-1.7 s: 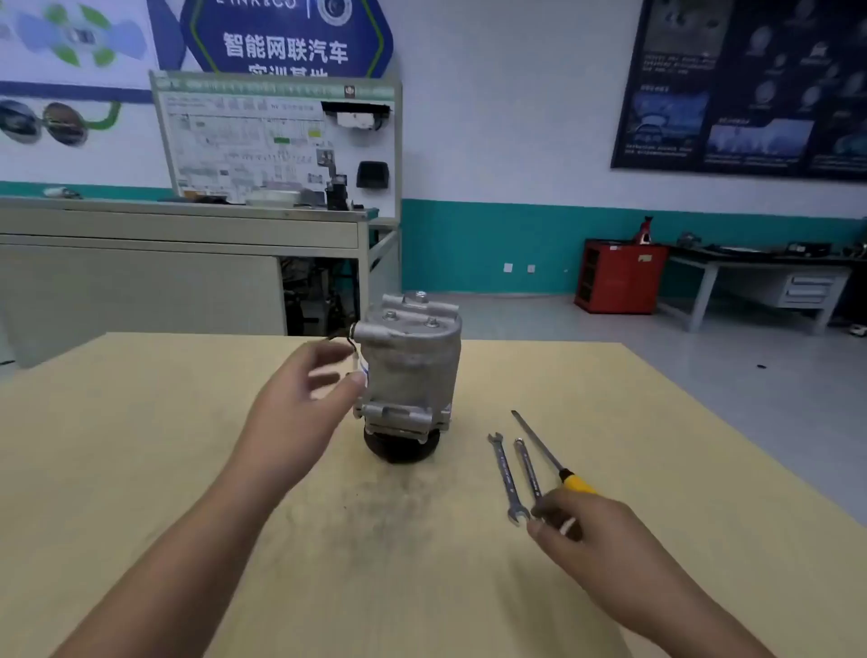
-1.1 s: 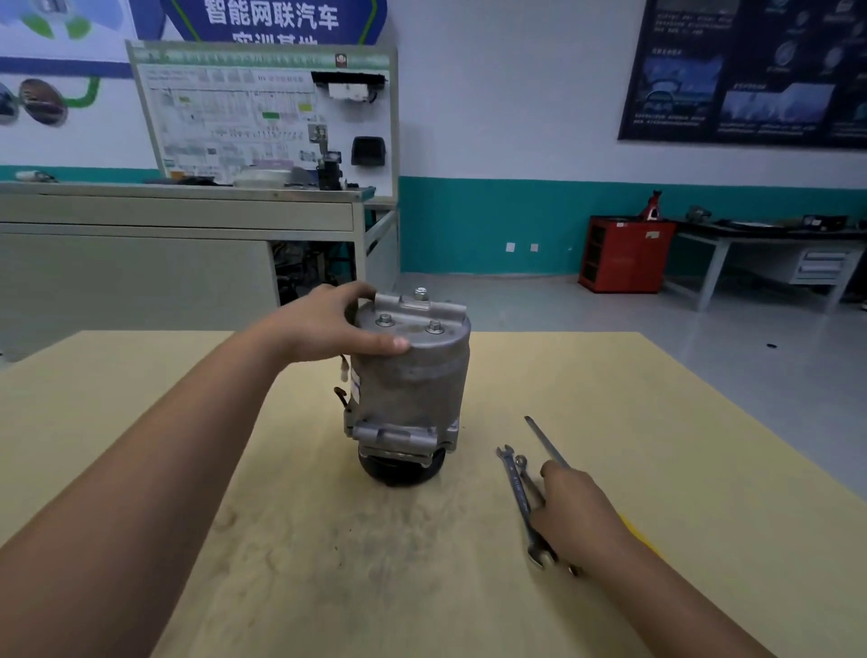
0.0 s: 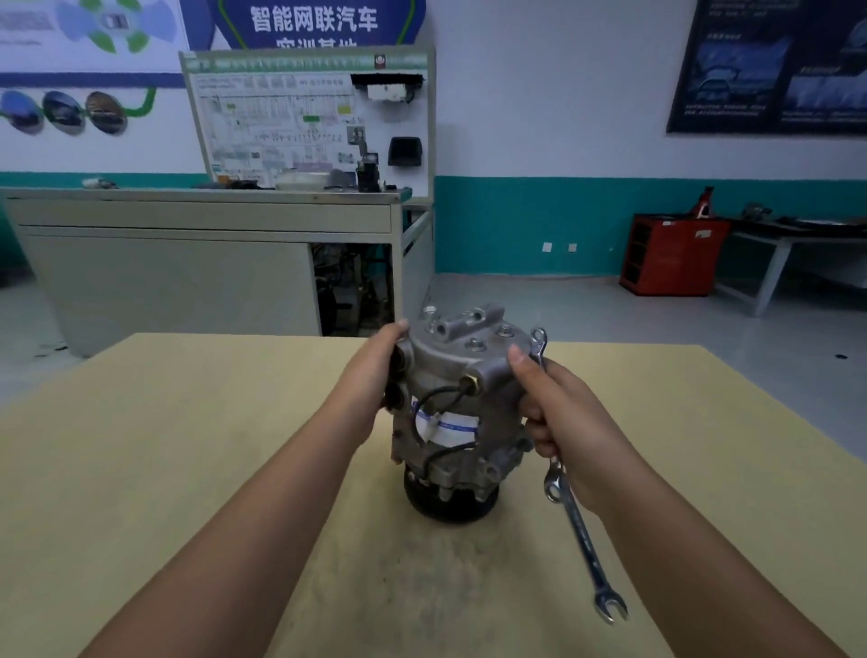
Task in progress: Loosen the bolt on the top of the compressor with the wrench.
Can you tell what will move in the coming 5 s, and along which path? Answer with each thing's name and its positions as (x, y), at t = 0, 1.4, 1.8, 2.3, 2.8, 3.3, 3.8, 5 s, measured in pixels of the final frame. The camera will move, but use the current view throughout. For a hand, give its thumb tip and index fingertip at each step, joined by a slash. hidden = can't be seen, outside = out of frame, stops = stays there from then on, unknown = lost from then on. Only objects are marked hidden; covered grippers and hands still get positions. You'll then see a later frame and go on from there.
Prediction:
grey metal compressor: (458, 411) (487, 515) (501, 564) (502, 548) (502, 548) (501, 542) (501, 557) (505, 538)
offset ring wrench: (546, 411) (624, 487) (721, 426) (722, 375) (683, 388) (701, 406) (725, 478) (712, 454)
left hand: (409, 323)/(416, 337) (493, 510)/(451, 411) (508, 543)/(468, 441) (479, 549)/(432, 421) (477, 558)/(415, 423) (482, 562)/(417, 422) (465, 478)/(404, 352) (544, 423)/(487, 343)
right hand: (510, 344)/(506, 366) (557, 410)/(574, 466) (721, 344)/(700, 378) (826, 298)/(739, 350) (784, 301)/(733, 404) (827, 331)/(733, 430) outside/(758, 481) outside/(805, 458)

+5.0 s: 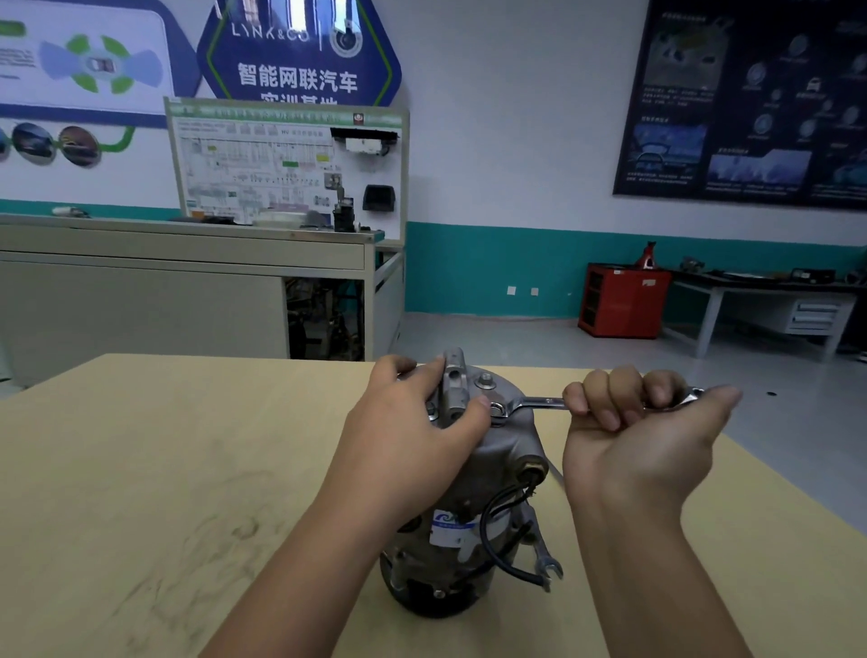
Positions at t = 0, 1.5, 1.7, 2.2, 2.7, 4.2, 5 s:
grey metal compressor: (458, 486) (464, 480) (464, 482) (464, 481) (466, 478) (470, 461) (494, 452)
offset ring wrench: (599, 403) (615, 360) (600, 373) (594, 374) (579, 374) (593, 347) (609, 356)
left hand: (484, 387)/(445, 337) (476, 401)/(473, 352) (478, 399)/(472, 352) (478, 401)/(469, 352) (476, 404)/(476, 360) (530, 370)/(491, 371) (552, 402)/(550, 361)
right hand: (725, 379)/(652, 398) (709, 329)/(660, 355) (690, 352)/(650, 373) (708, 347)/(637, 358) (669, 335)/(621, 350) (648, 319)/(639, 325) (684, 314)/(664, 326)

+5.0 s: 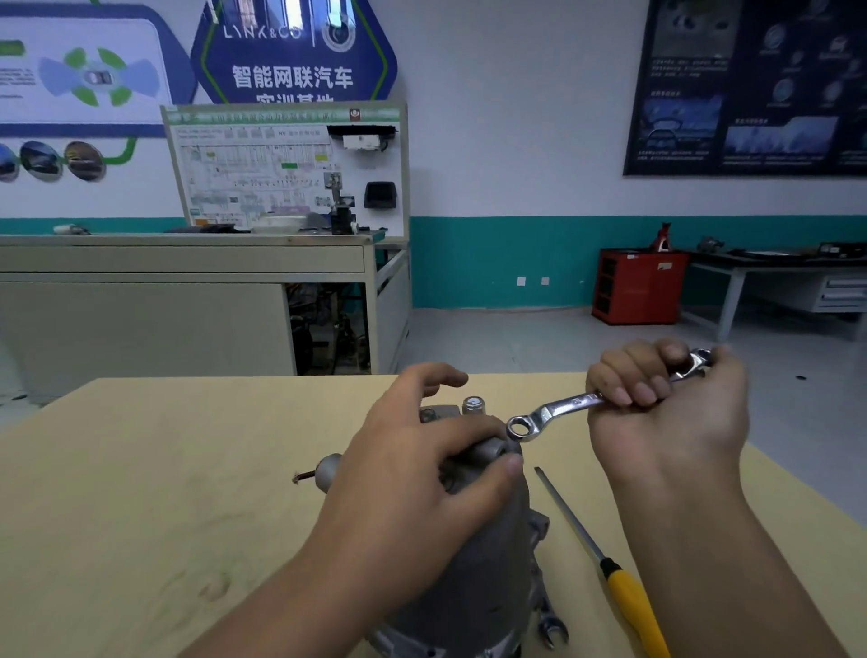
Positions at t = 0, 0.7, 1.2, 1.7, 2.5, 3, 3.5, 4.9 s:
grey metal compressor: (463, 540) (470, 559) (454, 598) (456, 590) (466, 571) hidden hidden (471, 603)
offset ring wrench: (611, 393) (628, 459) (610, 505) (601, 472) (609, 400) hidden hidden (641, 462)
left hand: (535, 472)/(533, 415) (526, 602)/(488, 368) (507, 549)/(498, 379) (475, 502)/(492, 400) (474, 501)/(494, 386) unknown
right hand: (702, 339)/(677, 361) (810, 393)/(728, 439) (812, 455)/(708, 491) (735, 388)/(680, 443) (749, 346)/(684, 378) unknown

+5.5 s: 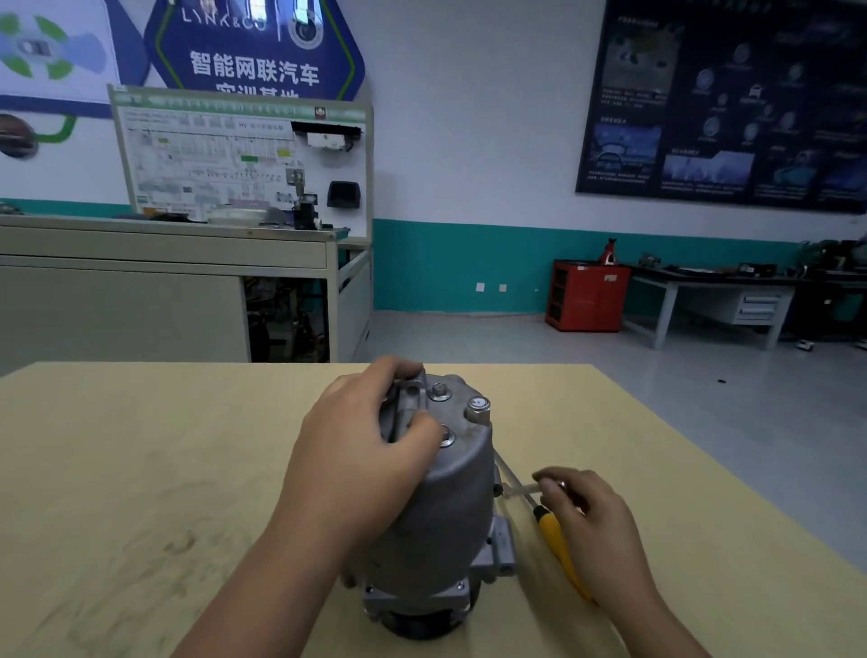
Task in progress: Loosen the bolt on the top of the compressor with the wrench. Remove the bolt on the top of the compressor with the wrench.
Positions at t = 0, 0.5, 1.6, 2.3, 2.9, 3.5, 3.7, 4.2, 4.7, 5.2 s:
grey metal compressor: (427, 505) (433, 508) (421, 500) (370, 478) (360, 478) (363, 451) (371, 432) (385, 436) (354, 438) (349, 437)
offset ring wrench: (545, 487) (513, 534) hidden (480, 501) stops
open-end wrench: hidden hidden hidden (443, 515) (443, 515) (443, 515) (443, 515) (462, 515) (461, 513) (436, 389)
left hand: (419, 421)/(436, 375) (442, 400)/(440, 358) (460, 547)/(438, 354) (414, 462)/(366, 350) (366, 546)/(213, 438) (397, 500)/(315, 416) (385, 459)/(320, 394) (397, 494)/(327, 417) (369, 480)/(290, 416) (343, 473)/(261, 398)
right hand: (540, 483)/(528, 484) (506, 552)/(498, 539) (408, 610)/(448, 466) (407, 497)/(396, 428) (406, 552)/(403, 444) (390, 500)/(389, 430) (391, 469)/(393, 418) (458, 513)/(478, 505) (462, 511)/(456, 477) (463, 383)/(438, 387)

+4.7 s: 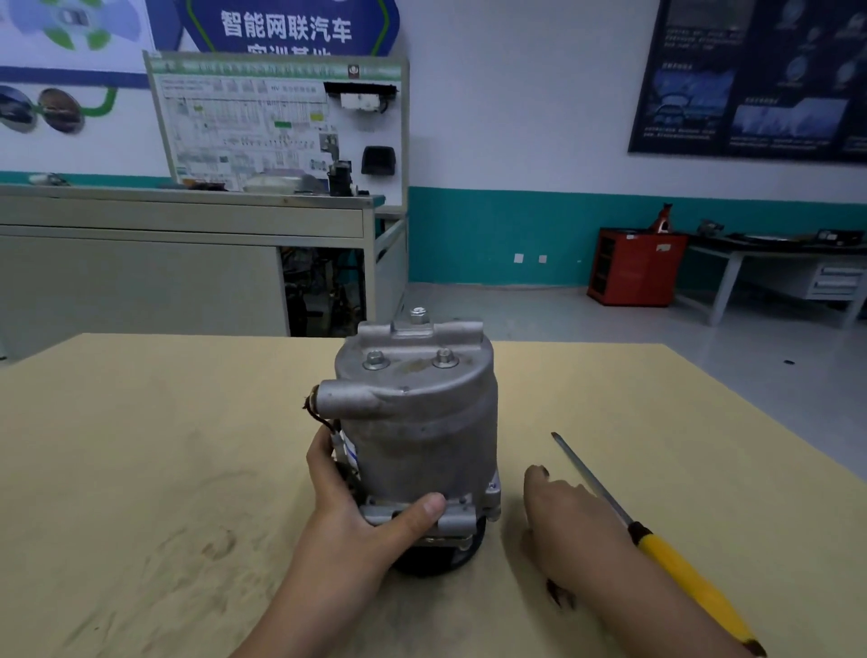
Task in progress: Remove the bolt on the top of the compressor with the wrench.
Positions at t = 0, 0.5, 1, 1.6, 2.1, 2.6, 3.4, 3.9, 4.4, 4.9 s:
open-end wrench: (550, 536) (542, 388) (548, 172) (438, 231) (426, 245) (418, 248) (406, 243) (402, 245) (376, 246) (382, 248)
left hand: (443, 499)/(341, 411) (413, 493)/(305, 388) (458, 276)/(469, 270) (460, 303)/(462, 306) (462, 307)/(461, 306) (459, 309)/(457, 309) (453, 297)/(444, 315) (459, 283)/(450, 323) (458, 295)/(450, 316) (462, 299)/(449, 324)
right hand: (537, 521)/(527, 478) (551, 372)/(520, 376) (578, 156)/(546, 177) (467, 229)/(457, 215) (467, 228)/(451, 230) (459, 233)/(443, 238) (456, 244)/(424, 241) (449, 258)/(428, 254) (429, 263)/(412, 258) (430, 264)/(406, 258)

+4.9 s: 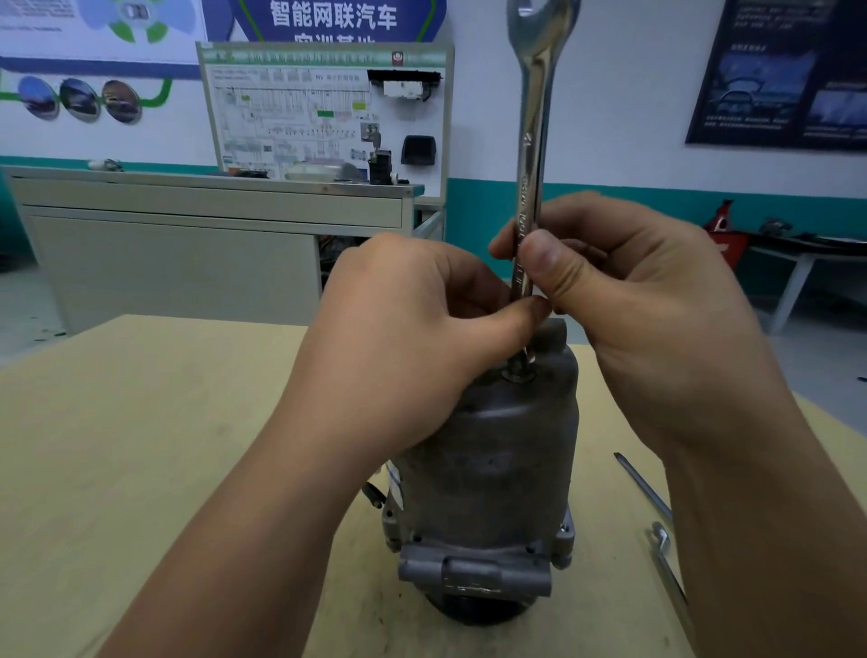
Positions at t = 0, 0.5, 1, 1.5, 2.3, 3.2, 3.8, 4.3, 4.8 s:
grey metal compressor: (481, 475) (481, 475) (481, 475) (481, 475) (499, 457) (520, 481) stops
open-end wrench: (528, 193) (490, 194) (379, 268) (421, 221) (548, 184) (637, 231) (609, 229) (640, 215) (669, 201)
left hand: (565, 296)/(536, 329) (546, 307)/(526, 333) (517, 330)/(502, 329) (543, 309)/(531, 294) (560, 378)/(536, 265) (642, 449)/(569, 316) (589, 328)/(614, 319) (585, 333)/(620, 340) (592, 336)/(628, 339)
right hand: (531, 245)/(492, 237) (499, 244)/(467, 252) (560, 240)/(523, 265) (492, 250)/(437, 206) (508, 178)/(506, 153) (641, 154)/(609, 176) (598, 124)/(573, 204) (608, 170)/(596, 224) (649, 175)/(614, 228)

